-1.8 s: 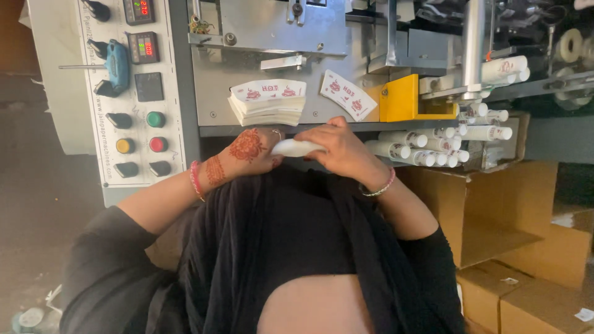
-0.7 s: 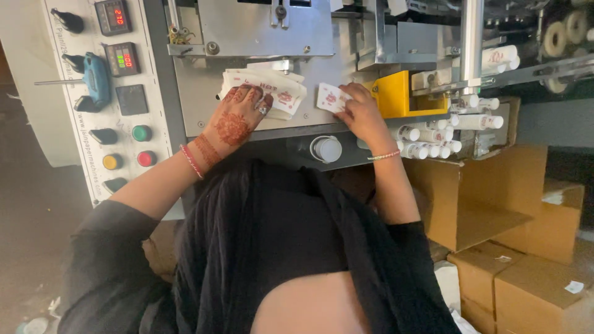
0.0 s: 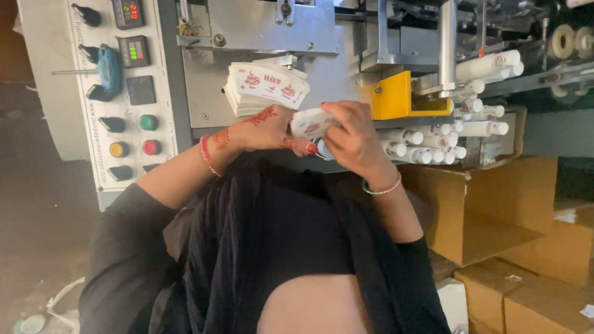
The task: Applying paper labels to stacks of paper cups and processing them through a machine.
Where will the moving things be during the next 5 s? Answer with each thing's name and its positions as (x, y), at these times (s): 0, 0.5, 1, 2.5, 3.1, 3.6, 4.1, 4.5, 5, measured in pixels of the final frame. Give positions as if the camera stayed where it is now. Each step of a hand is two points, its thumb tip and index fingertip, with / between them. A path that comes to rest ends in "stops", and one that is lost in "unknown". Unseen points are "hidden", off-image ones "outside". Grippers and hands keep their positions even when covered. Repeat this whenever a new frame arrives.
thick stack of printed paper cup blanks: (262, 96) (262, 96) (262, 96) (266, 112) (271, 107) (274, 114) (267, 71) (270, 13) hidden
thin bundle of printed paper cup blanks: (314, 122) (290, 150) (286, 145) hidden hidden hidden hidden hidden hidden
left hand: (309, 144)/(308, 140) (291, 168)/(285, 154) (274, 154)/(280, 133) (256, 131)/(259, 96) (267, 116)/(265, 86) (247, 116)/(255, 95) (289, 55)/outside (210, 18)/outside (213, 75)/(212, 71)
right hand: (327, 138)/(334, 135) (304, 153)/(297, 144) (295, 154)/(282, 136) (277, 130)/(271, 103) (274, 128)/(277, 78) (282, 137)/(284, 88) (269, 78)/(259, 75) (295, 61)/(310, 23) outside

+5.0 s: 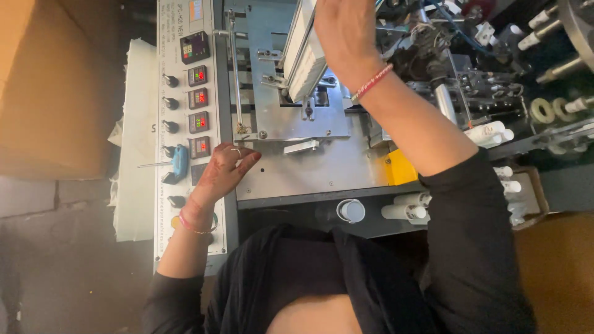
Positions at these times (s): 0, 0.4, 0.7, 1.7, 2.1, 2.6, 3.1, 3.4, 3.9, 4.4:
long stack of nested white paper cups: hidden hidden hidden outside outside outside (485, 216) (483, 216) (408, 210) (468, 209)
left hand: (258, 157)/(256, 155) (274, 111)/(271, 120) (313, 54)/(309, 52) (417, 217)/(406, 214) (409, 233)/(398, 231) (476, 195)/(460, 188) (526, 189)/(511, 178) (431, 245)/(413, 240) (374, 212)/(369, 208) (332, 232)/(317, 228)
right hand: (332, 7)/(333, 9) (370, 76)/(385, 67) (440, 156)/(450, 149) outside outside outside (487, 253)/(472, 227) (549, 217)/(539, 203) (430, 227)/(430, 207) (448, 223)/(446, 199)

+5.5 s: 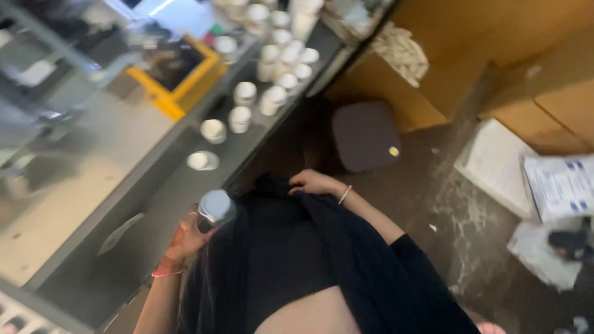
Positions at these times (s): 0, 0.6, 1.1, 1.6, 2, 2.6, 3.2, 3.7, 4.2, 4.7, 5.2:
clear plastic water bottle: (208, 218) (361, 208) (437, 188) (506, 168) (571, 159) outside outside outside outside outside outside
light blue bottle cap with loop: (216, 206) (381, 208) (455, 192) (527, 170) outside outside outside outside outside outside outside
left hand: (221, 225)/(212, 204) (351, 218)/(360, 200) (422, 200)/(433, 187) (491, 174)/(499, 166) (556, 164)/(560, 152) outside/(589, 73) outside outside outside outside outside
right hand: (291, 196)/(291, 193) outside unknown

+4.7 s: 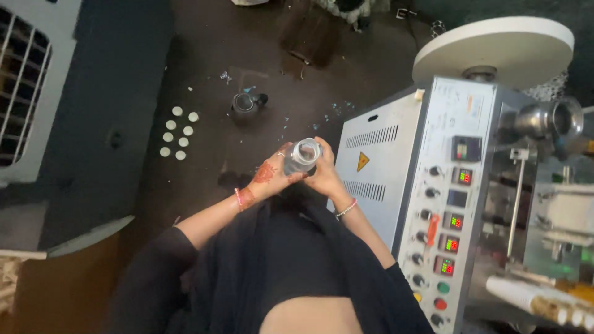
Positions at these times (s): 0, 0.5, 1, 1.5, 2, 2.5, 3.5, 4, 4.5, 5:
clear plastic water bottle: (301, 158) (333, 75) (336, 50) (323, 35) (327, 39) (322, 40) (313, 40) stops
light blue bottle cap with loop: (320, 148) (348, 69) (350, 44) (334, 34) hidden hidden hidden hidden hidden hidden
left hand: (305, 176)/(293, 144) (322, 83)/(315, 83) (311, 109)/(305, 115) (279, 95)/(277, 95) (340, 12)/(329, 7) (335, 10)/(329, 9) (325, 8)/(319, 1) (328, 4)/(320, 6) stops
right hand: (299, 177)/(303, 148) (325, 87)/(339, 67) (330, 59)/(341, 43) (316, 45)/(326, 35) (316, 44)/(324, 35) (314, 40)/(324, 31) (309, 37)/(318, 33) stops

